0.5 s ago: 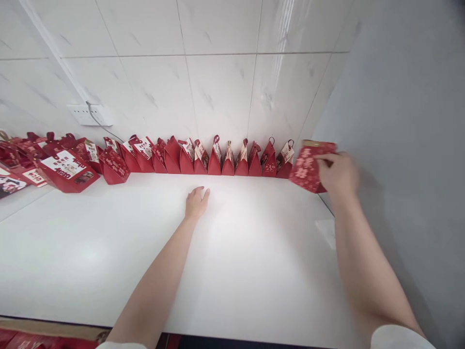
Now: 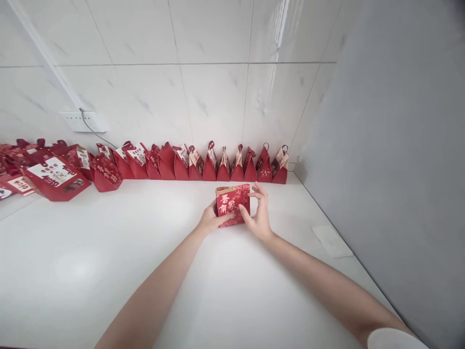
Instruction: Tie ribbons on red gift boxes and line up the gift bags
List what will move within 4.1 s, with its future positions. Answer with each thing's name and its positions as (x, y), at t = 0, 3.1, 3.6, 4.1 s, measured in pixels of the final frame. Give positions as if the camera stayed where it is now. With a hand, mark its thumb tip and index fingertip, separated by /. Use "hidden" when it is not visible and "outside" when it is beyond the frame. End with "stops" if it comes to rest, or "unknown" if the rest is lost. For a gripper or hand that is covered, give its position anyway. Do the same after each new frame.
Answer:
left hand: (234, 214)/(229, 200) (227, 206)/(228, 205) unknown

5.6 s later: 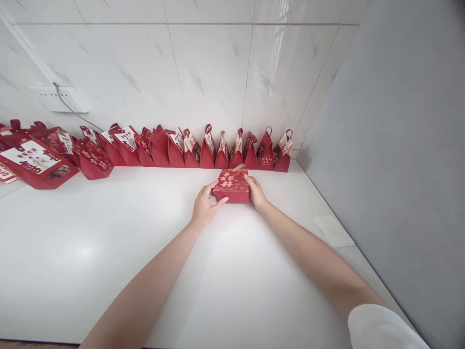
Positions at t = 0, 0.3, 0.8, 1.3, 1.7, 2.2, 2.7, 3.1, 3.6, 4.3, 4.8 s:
left hand: (225, 198)/(218, 182) (228, 198)/(226, 188) (223, 194)/(219, 182) (225, 195)/(224, 186) (225, 201)/(220, 180) (228, 210)/(223, 182) (219, 195)/(222, 186) stops
right hand: (244, 174)/(237, 177) (244, 174)/(234, 181) (244, 176)/(236, 179) (244, 175)/(235, 180) (242, 179)/(246, 163) (229, 204)/(228, 175) (230, 199)/(226, 178) stops

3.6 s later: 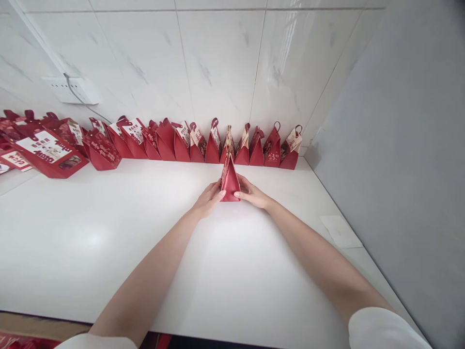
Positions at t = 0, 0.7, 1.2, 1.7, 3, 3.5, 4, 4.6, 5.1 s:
right hand: (234, 194)/(231, 173) (234, 194)/(231, 173) (235, 194)/(231, 173) (234, 194)/(230, 173) (234, 194)/(231, 173) (238, 188)/(235, 171) (238, 185)/(234, 183) stops

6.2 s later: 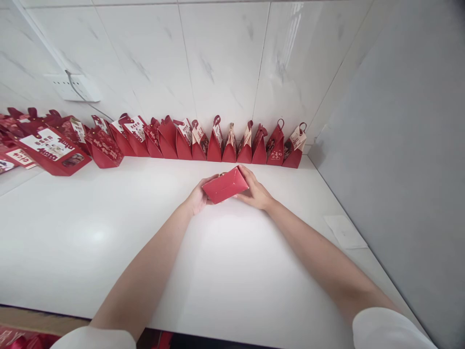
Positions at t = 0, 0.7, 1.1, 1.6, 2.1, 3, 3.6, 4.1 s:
red floral gift box with gold loop handle: (225, 185) (227, 186) (227, 185) (228, 175) (224, 173) (239, 191) (247, 198) (249, 199)
left hand: (211, 177)/(219, 176) (212, 179)/(220, 182) (212, 180)/(219, 181) (217, 180)/(207, 163) (213, 179)/(213, 167) (253, 209)/(240, 178) (235, 191)/(234, 194) (238, 193)/(235, 194)
right hand: (235, 197)/(240, 165) (242, 185)/(242, 166) (244, 183)/(244, 163) (252, 169)/(241, 170) (241, 179)/(241, 167) (238, 172)/(241, 139) (258, 169)/(256, 167) (254, 170)/(251, 170)

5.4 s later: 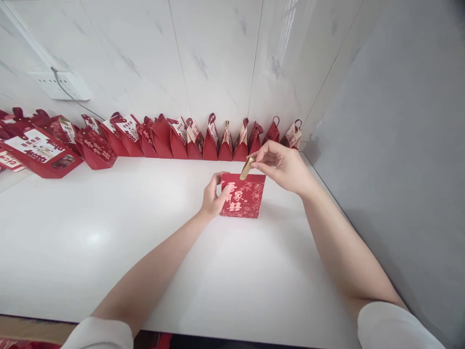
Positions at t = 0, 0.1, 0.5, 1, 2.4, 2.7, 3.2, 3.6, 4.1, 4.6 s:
red floral gift box with gold loop handle: (242, 196) (241, 196) (241, 195) (232, 196) stops
left hand: (232, 187)/(230, 180) (231, 183)/(229, 171) (235, 180)/(234, 181) (228, 169)/(227, 180) (237, 178)/(235, 179) (235, 177)/(234, 179) (238, 182)/(231, 186) (236, 180)/(230, 182) (235, 177)/(234, 178) (232, 176)/(234, 177)
right hand: (253, 163)/(259, 159) (248, 166)/(252, 165) (244, 170)/(240, 170) (235, 175)/(229, 174) (231, 172)/(230, 173) (233, 168)/(235, 171) (241, 165)/(245, 158) (256, 175)/(256, 178) (255, 181)/(253, 180) (243, 180)/(234, 176)

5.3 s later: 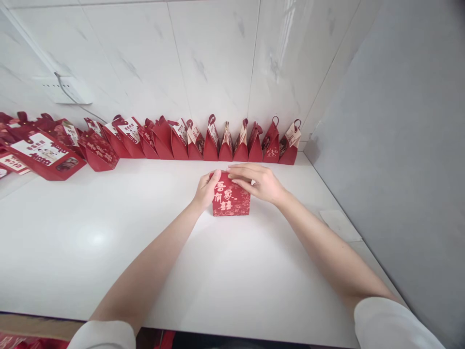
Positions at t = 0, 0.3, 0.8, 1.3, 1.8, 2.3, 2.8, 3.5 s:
red floral gift box with gold loop handle: (231, 194) (229, 194) (229, 194) (232, 197) (237, 199) (236, 200) (232, 196) (224, 178)
left hand: (220, 170)/(227, 176) (219, 169)/(226, 175) (219, 168)/(226, 177) (236, 182)/(233, 179) (241, 186)/(238, 186) (239, 183)/(235, 187) (234, 180)/(230, 186) (211, 176)/(204, 166)
right hand: (236, 180)/(225, 175) (235, 181)/(227, 176) (234, 181)/(223, 182) (249, 182)/(244, 176) (241, 170)/(241, 168) (239, 174)/(241, 181) (244, 186)/(245, 190) (241, 182)/(233, 185)

